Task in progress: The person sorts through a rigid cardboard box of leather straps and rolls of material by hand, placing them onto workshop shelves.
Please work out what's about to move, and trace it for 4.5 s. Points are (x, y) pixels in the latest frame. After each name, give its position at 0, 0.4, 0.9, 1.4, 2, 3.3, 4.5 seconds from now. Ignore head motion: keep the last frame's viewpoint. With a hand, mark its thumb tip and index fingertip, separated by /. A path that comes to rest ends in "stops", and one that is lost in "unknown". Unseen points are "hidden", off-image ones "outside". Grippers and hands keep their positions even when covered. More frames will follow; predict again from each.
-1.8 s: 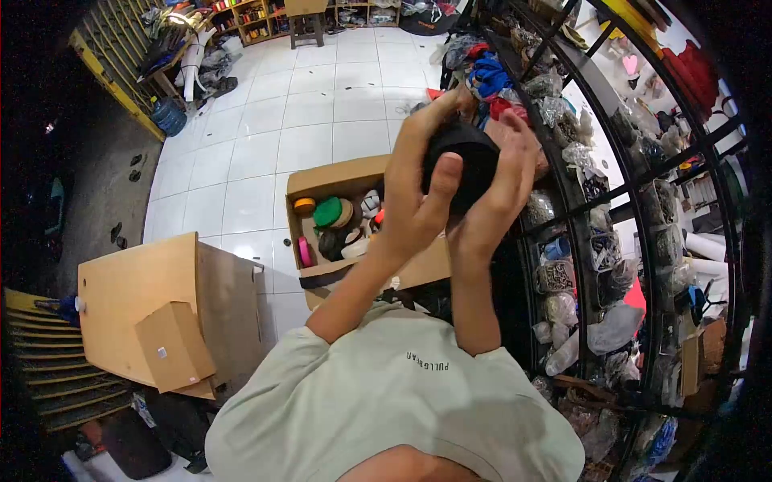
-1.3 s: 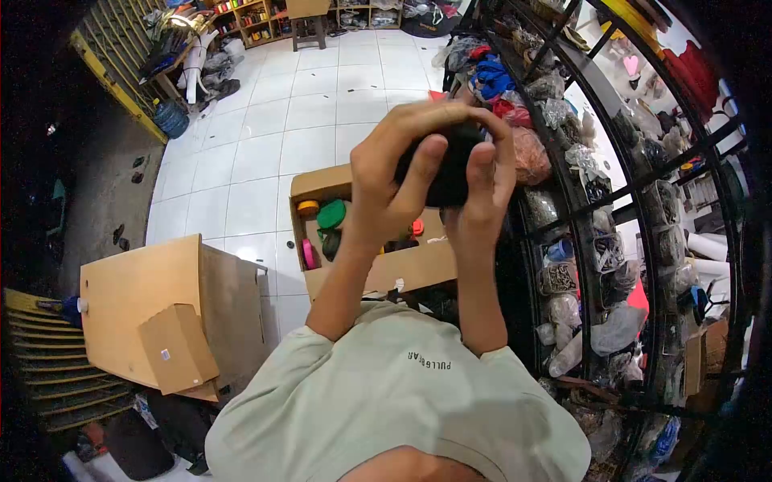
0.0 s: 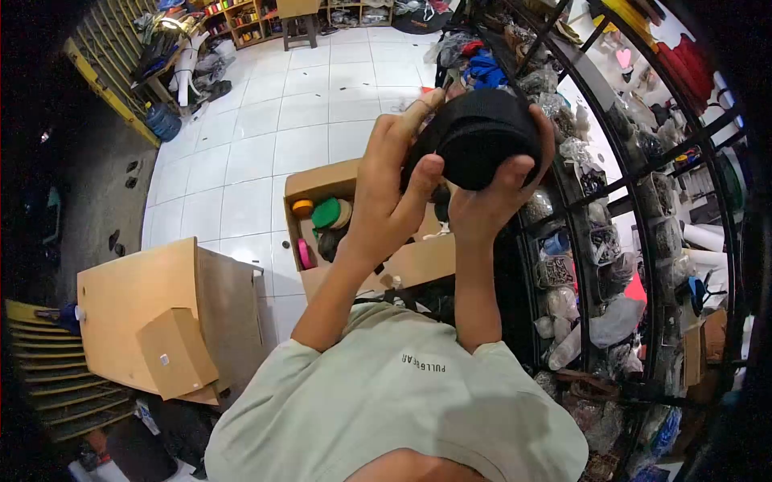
large black webbing roll: (485, 140) (512, 161) (515, 157) (445, 178) (426, 183) (417, 205) (417, 204)
left hand: (437, 161)/(423, 100) (433, 166)/(425, 103) (387, 168)/(404, 110) (454, 209)/(441, 103) (414, 198)/(412, 127) (419, 233)/(410, 157) (413, 214)/(407, 159)
right hand: (532, 165)/(528, 108) (546, 186)/(553, 134) (539, 177)/(553, 147) (436, 203)/(459, 133) (428, 203)/(458, 156) (415, 237)/(455, 177) (408, 223)/(447, 172)

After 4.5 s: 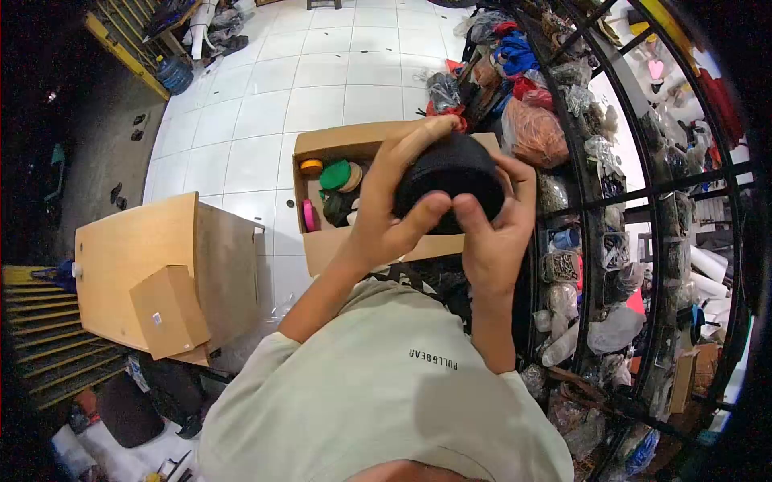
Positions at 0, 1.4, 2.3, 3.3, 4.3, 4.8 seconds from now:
large black webbing roll: (450, 182) (422, 182) (453, 180) (473, 183) (495, 157) (567, 231)
left hand: (445, 194)/(446, 129) (423, 168)/(431, 131) (409, 147)/(427, 107) (362, 193)/(379, 131) (498, 140)/(501, 106) (577, 234)/(594, 202)
right hand: (437, 202)/(486, 152) (420, 206)/(442, 155) (440, 203)/(469, 157) (461, 214)/(501, 144) (493, 183)/(514, 188) (578, 234)/(588, 214)

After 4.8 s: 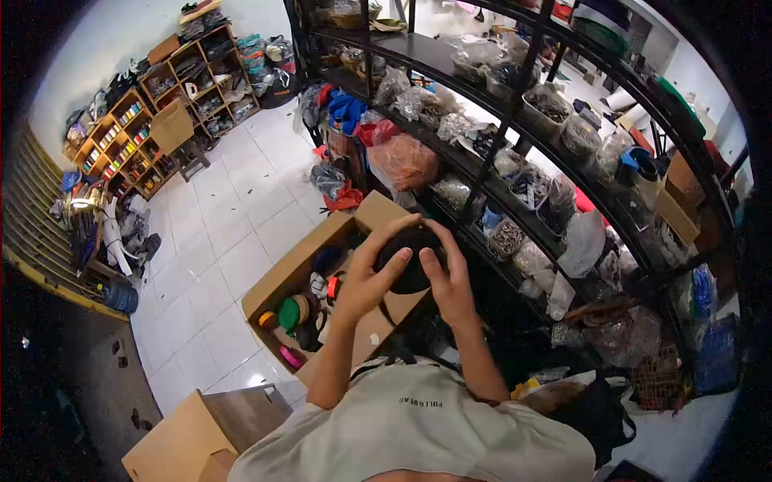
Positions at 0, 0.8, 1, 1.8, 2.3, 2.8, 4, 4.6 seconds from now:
large black webbing roll: (409, 257) (528, 252) (529, 248) (567, 221) (565, 206) (543, 151) outside hidden
left hand: (413, 254)/(412, 215) (531, 276)/(509, 218) (534, 277)/(517, 202) (560, 246)/(547, 165) (534, 203)/(552, 152) (523, 177)/(481, 91) (353, 323)/(334, 304) (362, 332)/(357, 322)
right hand: (420, 249)/(423, 223) (553, 246)/(542, 227) (541, 259)/(545, 235) (549, 259)/(583, 200) (540, 254)/(587, 169) (533, 218)/(551, 107) outside (522, 24)/(535, 15)

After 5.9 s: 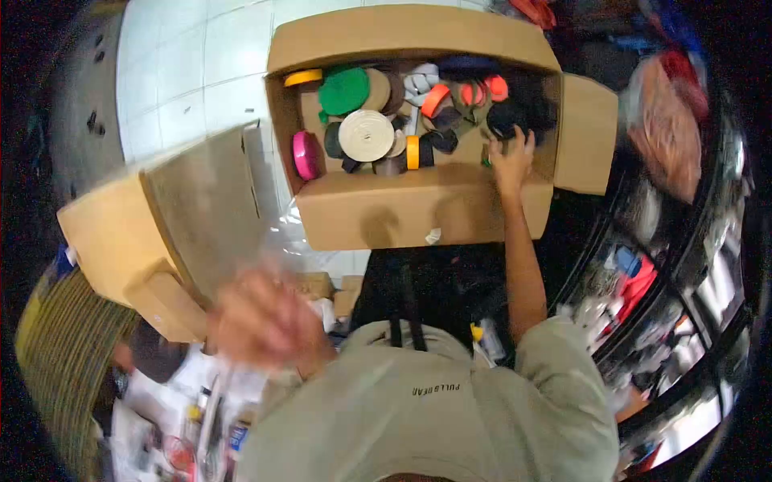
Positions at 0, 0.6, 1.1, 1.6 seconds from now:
left hand: (231, 347)/(243, 328) (209, 462)/(182, 470) (208, 474)/(199, 478) (271, 283)/(264, 241)
right hand: (493, 140)/(519, 127) (423, 157)/(440, 143) (365, 104)/(382, 95) (337, 109)/(363, 72)

